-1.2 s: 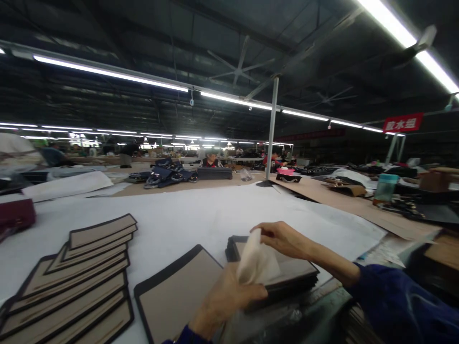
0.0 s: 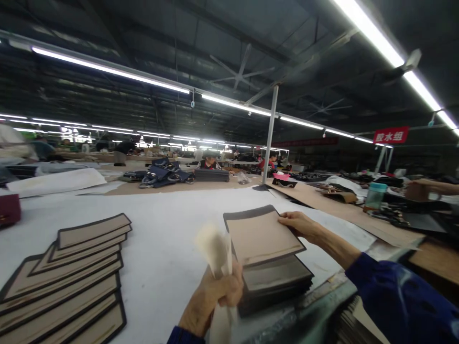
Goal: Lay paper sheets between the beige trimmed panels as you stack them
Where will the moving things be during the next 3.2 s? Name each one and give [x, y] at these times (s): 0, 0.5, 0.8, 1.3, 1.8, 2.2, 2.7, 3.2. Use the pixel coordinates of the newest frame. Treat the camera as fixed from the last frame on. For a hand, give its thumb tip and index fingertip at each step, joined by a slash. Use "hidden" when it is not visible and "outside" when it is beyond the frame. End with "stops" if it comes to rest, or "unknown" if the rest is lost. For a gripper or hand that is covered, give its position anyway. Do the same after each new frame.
bundle of translucent paper strips: [217, 260] [222, 249] [232, 250] [230, 248] [229, 248] [244, 256] [247, 259] [248, 260]
beige panel with black trim: [263, 236] [270, 256] [275, 266] stops
translucent paper strip: hidden hidden hidden [245, 239] [262, 251] [275, 264] [276, 269] [277, 270]
left hand: [238, 280]/[237, 280] [240, 259]/[236, 265] [251, 263]/[247, 269] [247, 260]/[246, 277] [240, 257]/[234, 268] [248, 269]/[248, 275] [245, 274]/[246, 279] [245, 276]/[248, 275]
right hand: [276, 219]/[278, 221] [283, 235]/[286, 237] [259, 232]/[255, 238] [244, 241]/[259, 246] [283, 237]/[283, 240] [294, 246]/[291, 245] [294, 255]/[291, 252] [299, 256]/[296, 250]

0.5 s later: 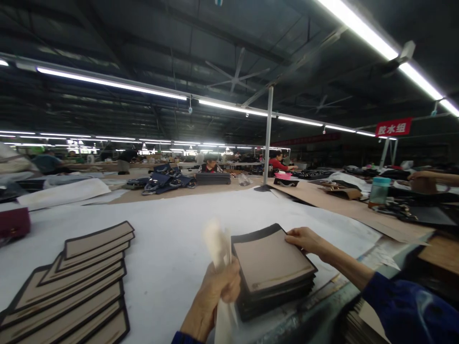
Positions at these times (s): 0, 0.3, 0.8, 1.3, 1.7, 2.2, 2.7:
bundle of translucent paper strips: [219, 253] [230, 254] [229, 252] [228, 251] [243, 259] [246, 262] [248, 263]
beige panel with black trim: [271, 258] [272, 269] stops
translucent paper strip: hidden hidden [243, 242] [261, 254] [275, 266] [276, 271] [277, 272]
left hand: [237, 262]/[234, 268] [248, 266]/[246, 272] [245, 263]/[245, 280] [239, 260]/[234, 272] [248, 272]/[248, 279] [245, 277]/[246, 283] [245, 279]/[249, 279]
right hand: [283, 236]/[286, 238] [255, 235]/[253, 241] [241, 244]/[257, 248] [280, 238]/[282, 241] [293, 247]/[291, 246] [294, 256]/[291, 253] [299, 256]/[296, 250]

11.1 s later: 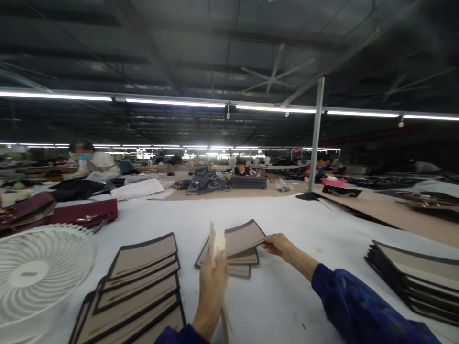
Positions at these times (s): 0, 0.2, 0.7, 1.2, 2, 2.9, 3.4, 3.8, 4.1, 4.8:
bundle of translucent paper strips: [217, 246] [214, 248] [232, 254] [249, 265] [243, 263] hidden hidden [258, 289] [275, 330] [262, 302]
beige panel with black trim: [242, 238] [269, 255] [284, 334] [287, 332] stops
translucent paper strip: hidden hidden hidden [261, 260] [268, 250] [287, 273] [281, 283] [292, 320] outside [294, 331]
left hand: [225, 249]/[225, 251] [227, 249]/[225, 255] [247, 264]/[243, 272] [262, 288]/[261, 302] [260, 283]/[255, 279] unknown
right hand: [262, 235]/[261, 238] [300, 258]/[299, 252] outside/[329, 334] [256, 269]/[262, 282] [282, 241]/[290, 252] [292, 248]/[292, 247] [308, 252]/[302, 256] [322, 297]/[324, 295] [324, 317]/[324, 310] [330, 317]/[330, 313]

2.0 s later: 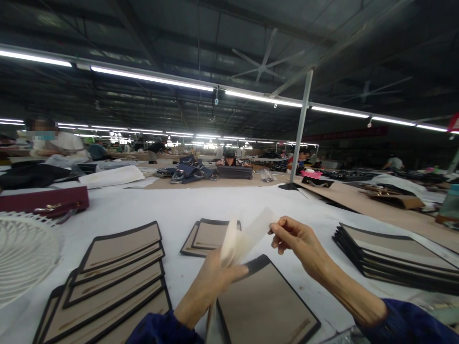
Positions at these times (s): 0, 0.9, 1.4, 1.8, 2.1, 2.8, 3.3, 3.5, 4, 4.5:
bundle of translucent paper strips: [230, 246] hidden hidden [245, 268] [258, 301] [247, 279] [249, 288] [251, 295] [254, 303] [256, 306]
translucent paper strip: [255, 232] [272, 251] [265, 261] [274, 291] [283, 310] [273, 300] [275, 306] [275, 309] [277, 312] [281, 318]
right hand: [269, 223]/[275, 234] [278, 229]/[278, 228] [292, 232]/[285, 237] [300, 270]/[301, 268] [300, 286]/[300, 281] [305, 286]/[304, 283] [302, 279]/[300, 273] [301, 280]/[302, 276] [301, 285]/[301, 278] [304, 290]/[304, 280]

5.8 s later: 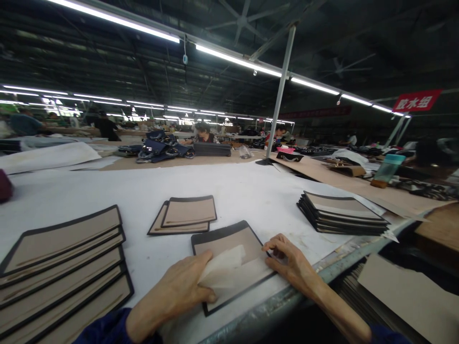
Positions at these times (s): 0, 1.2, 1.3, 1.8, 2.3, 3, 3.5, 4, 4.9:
bundle of translucent paper strips: [221, 269] [208, 238] [205, 233] [170, 220] [184, 222] [207, 236] [201, 229] [189, 223] [217, 250]
beige panel with black trim: [190, 211] [188, 211] [187, 210] [236, 230] [239, 257] [235, 265] stops
translucent paper strip: hidden hidden hidden hidden hidden [220, 234] [224, 228] [226, 223] [244, 264]
left hand: [211, 293]/[211, 279] [201, 253]/[201, 253] [198, 246]/[198, 245] [177, 221]/[176, 226] [190, 227]/[187, 233] [214, 255]/[214, 239] [207, 242]/[205, 242] [201, 231]/[195, 243] [214, 272]/[210, 274]
right hand: [268, 257]/[263, 253] [207, 201]/[208, 203] [206, 198]/[207, 200] [256, 220]/[258, 220] [261, 239]/[263, 238] [215, 238]/[231, 240] [247, 216]/[251, 226] [248, 212]/[257, 219] [272, 242]/[276, 243]

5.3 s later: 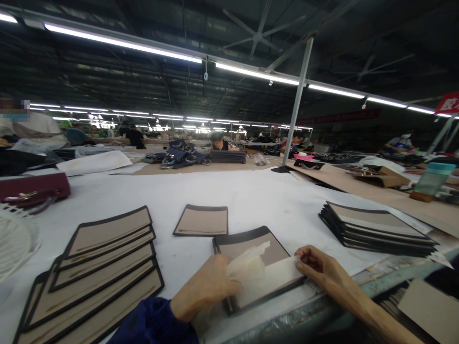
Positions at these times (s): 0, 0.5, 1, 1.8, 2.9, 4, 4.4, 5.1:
bundle of translucent paper strips: [246, 264] [246, 265] [246, 264] [245, 264] [223, 225] [226, 232] [215, 227] [242, 254]
beige panel with black trim: [202, 221] [202, 221] [202, 221] [202, 221] [211, 216] [262, 269] stops
translucent paper strip: hidden hidden hidden hidden hidden [241, 233] [239, 236] [267, 267]
left hand: [236, 289]/[233, 286] [236, 290]/[232, 286] [235, 289]/[232, 287] [233, 287]/[234, 274] [233, 247]/[223, 254] [239, 250]/[232, 256] [228, 240]/[223, 252] [237, 277]/[233, 278]
right hand: [295, 260]/[297, 259] [294, 262]/[295, 260] [295, 264]/[294, 256] [299, 259]/[296, 251] [235, 203]/[235, 205] [244, 235]/[244, 238] [248, 225]/[262, 236] [292, 249]/[288, 252]

